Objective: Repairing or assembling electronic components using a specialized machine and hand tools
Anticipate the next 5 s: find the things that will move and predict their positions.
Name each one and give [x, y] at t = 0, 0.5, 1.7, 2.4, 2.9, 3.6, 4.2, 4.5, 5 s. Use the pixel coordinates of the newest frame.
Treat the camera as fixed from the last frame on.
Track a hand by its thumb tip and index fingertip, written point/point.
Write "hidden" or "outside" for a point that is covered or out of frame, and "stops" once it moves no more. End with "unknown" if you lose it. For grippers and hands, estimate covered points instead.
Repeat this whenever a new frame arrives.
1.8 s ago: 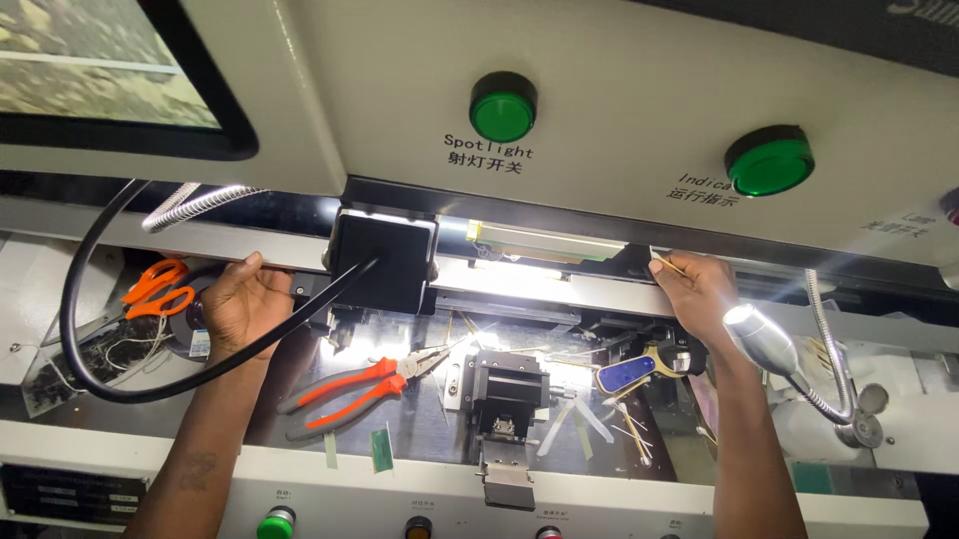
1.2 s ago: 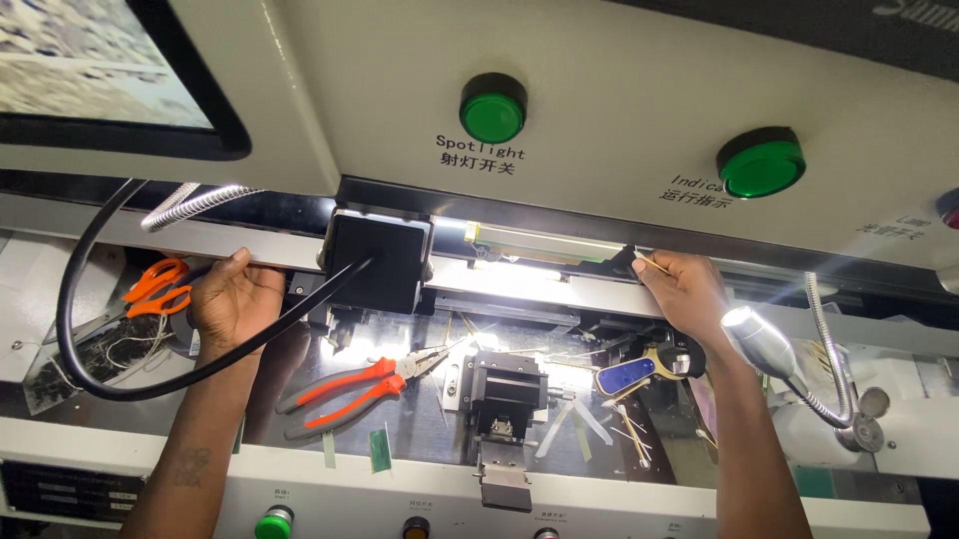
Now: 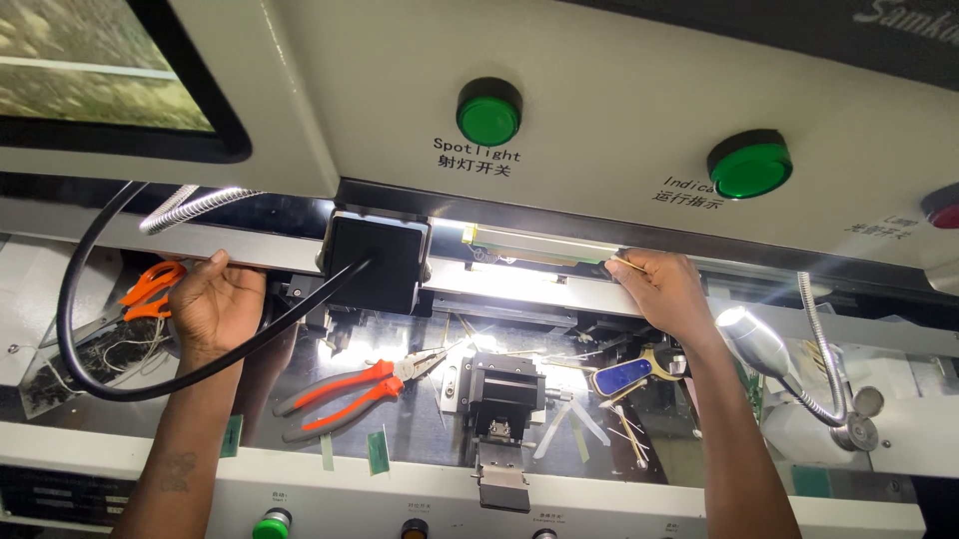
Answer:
wooden cotton swab: [626, 264] [628, 264] [627, 264] [635, 265] [646, 262] [643, 259] [643, 253] [619, 282] [562, 299]
left hand: [220, 249]/[204, 231] [231, 254]/[217, 232] [259, 259]/[243, 265] [255, 260]/[248, 239] [253, 265]/[244, 264] [379, 326]/[391, 290] [387, 298]/[372, 302] stops
right hand: [618, 266]/[623, 287] [614, 266]/[626, 291] [614, 267]/[617, 286] [617, 274]/[616, 277] [628, 271]/[632, 269] [626, 268]/[629, 269] [647, 258]/[640, 266] [618, 285]/[618, 283] [557, 296]/[548, 296]

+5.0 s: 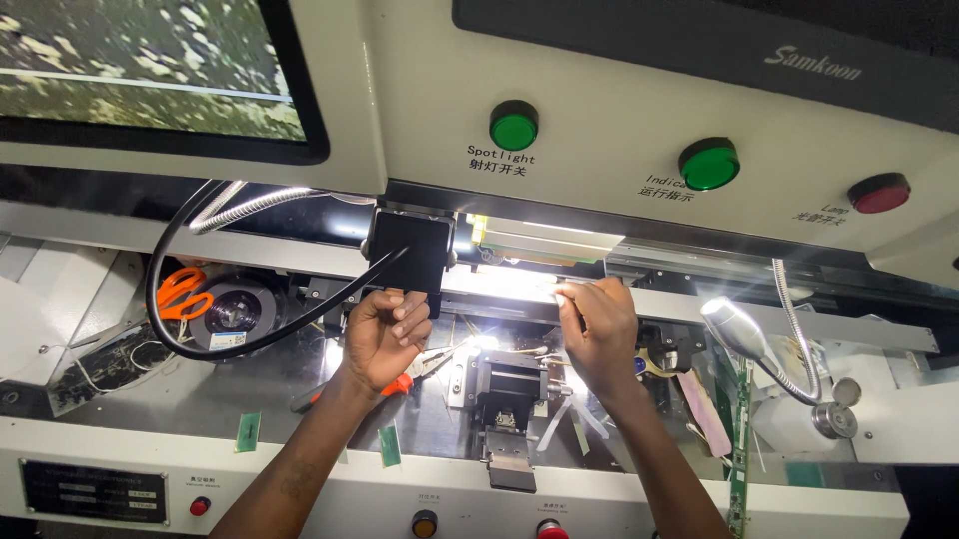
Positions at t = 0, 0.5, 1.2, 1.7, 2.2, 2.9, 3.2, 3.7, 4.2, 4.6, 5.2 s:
wooden cotton swab: [566, 296] [559, 294] [563, 299] [542, 291] [535, 289] [555, 295] [557, 296] [531, 288] [592, 300] [617, 252] [621, 257]
left hand: [401, 302]/[385, 305] [400, 301]/[381, 308] [400, 302]/[381, 307] [399, 302]/[383, 304] [400, 301]/[382, 308] [401, 302]/[381, 309] [401, 301]/[381, 310] [402, 302]/[383, 308] [403, 303]/[384, 308] [399, 308]/[392, 300] [212, 273]/[223, 275]
right hand: [562, 294]/[553, 294] [555, 292]/[556, 296] [552, 295]/[554, 294] [530, 294]/[531, 292] [523, 291]/[527, 291] [545, 296]/[547, 292] [552, 298]/[551, 297] [520, 291]/[521, 288] [591, 302]/[590, 300] [629, 259]/[625, 257] [618, 263]/[633, 282]

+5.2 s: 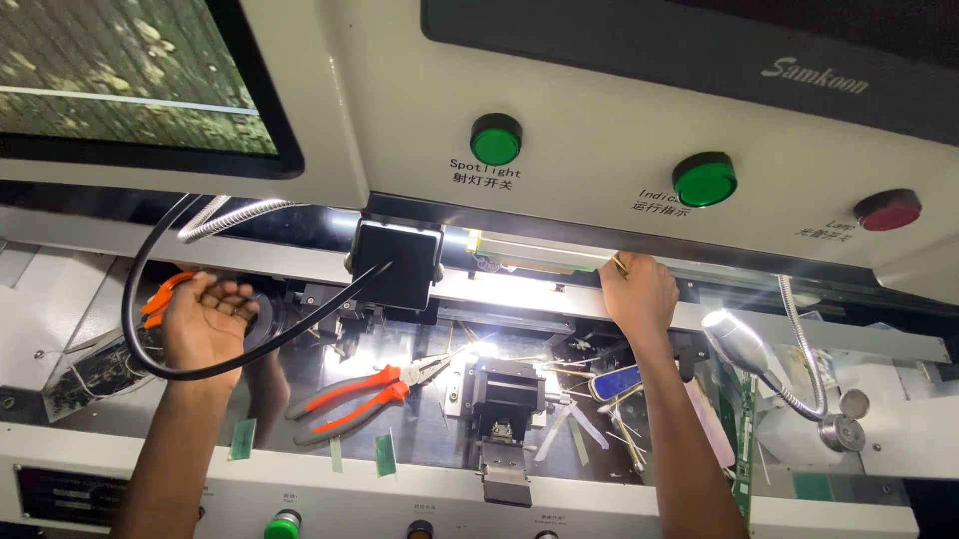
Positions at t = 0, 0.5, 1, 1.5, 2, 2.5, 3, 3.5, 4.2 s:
left hand: [203, 280]/[214, 282] [221, 229]/[203, 231] [218, 227]/[199, 245] [219, 226]/[202, 242] [221, 230]/[202, 242] [222, 228]/[203, 232] [221, 229]/[206, 233] [220, 226]/[203, 234] [220, 226]/[198, 241]

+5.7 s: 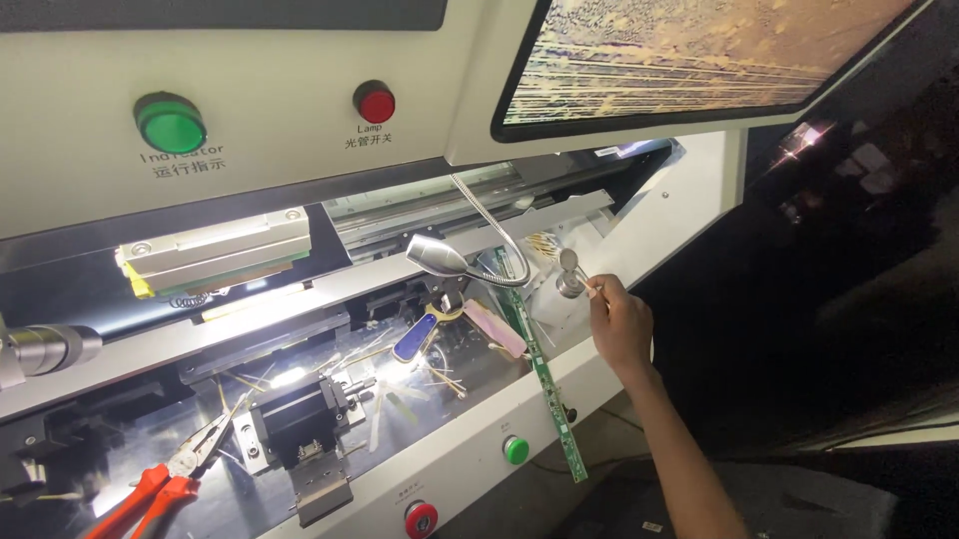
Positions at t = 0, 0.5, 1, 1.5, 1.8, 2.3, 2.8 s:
wooden cotton swab: [589, 286] [586, 287] [483, 305] [244, 312] [251, 304] [260, 299] [236, 304]
right hand: [597, 293]/[590, 289] [594, 293]/[584, 290] [496, 311]/[488, 314] [253, 316]/[244, 317] [265, 305]/[241, 303] [266, 299]/[253, 297] [258, 311]/[225, 303]

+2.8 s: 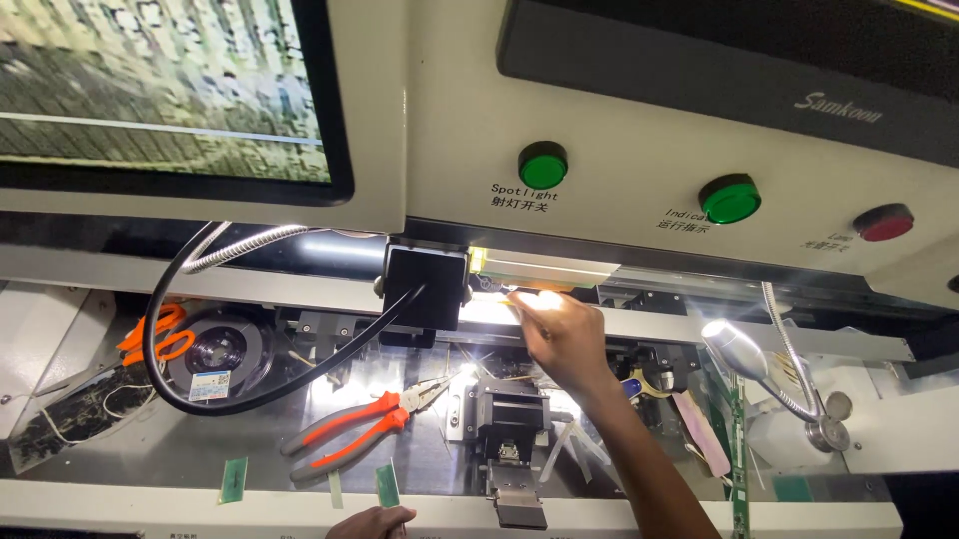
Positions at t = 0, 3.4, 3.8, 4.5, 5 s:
wooden cotton swab: [512, 301] [706, 402] [521, 312] [520, 308] [661, 405]
left hand: [405, 528]/[412, 522] [404, 524]/outside [405, 536]/[413, 520] [401, 538]/[416, 521] [403, 522]/[421, 524]
right hand: [525, 314]/[507, 296] [720, 421]/[716, 403] [533, 322]/[520, 314] [532, 318]/[516, 315] [664, 407]/[659, 407]

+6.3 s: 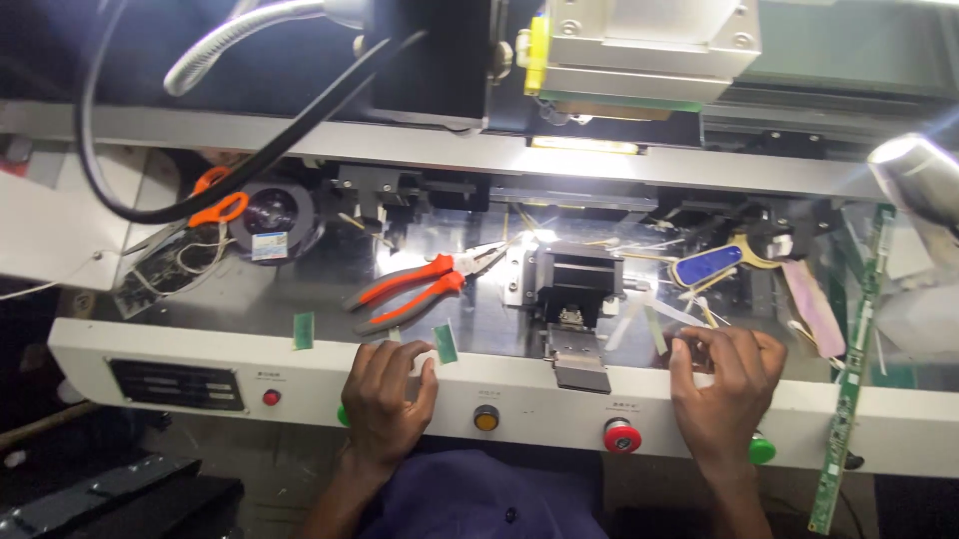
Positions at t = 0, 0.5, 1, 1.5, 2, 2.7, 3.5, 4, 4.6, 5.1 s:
translucent film strip: [679, 314] [676, 314] [684, 315] [680, 302] [610, 309] [593, 150] [585, 138] [578, 135] [580, 143] [588, 148]
left hand: [425, 357]/[428, 349] [436, 381]/[441, 354] [434, 370]/[443, 357] [422, 365]/[440, 355] [632, 345]/[631, 276] [560, 160]/[552, 160] [560, 132]/[547, 122] [561, 126]/[543, 120] [558, 162]/[570, 147] [546, 163]/[559, 150]
right hand: [684, 342]/[685, 339] [684, 343]/[682, 339] [662, 341]/[677, 340] [693, 315]/[697, 315] [648, 329]/[650, 338] [630, 161]/[640, 172] [628, 148]/[637, 145] [599, 169]/[590, 156] [610, 168]/[595, 154] [630, 165]/[613, 155]

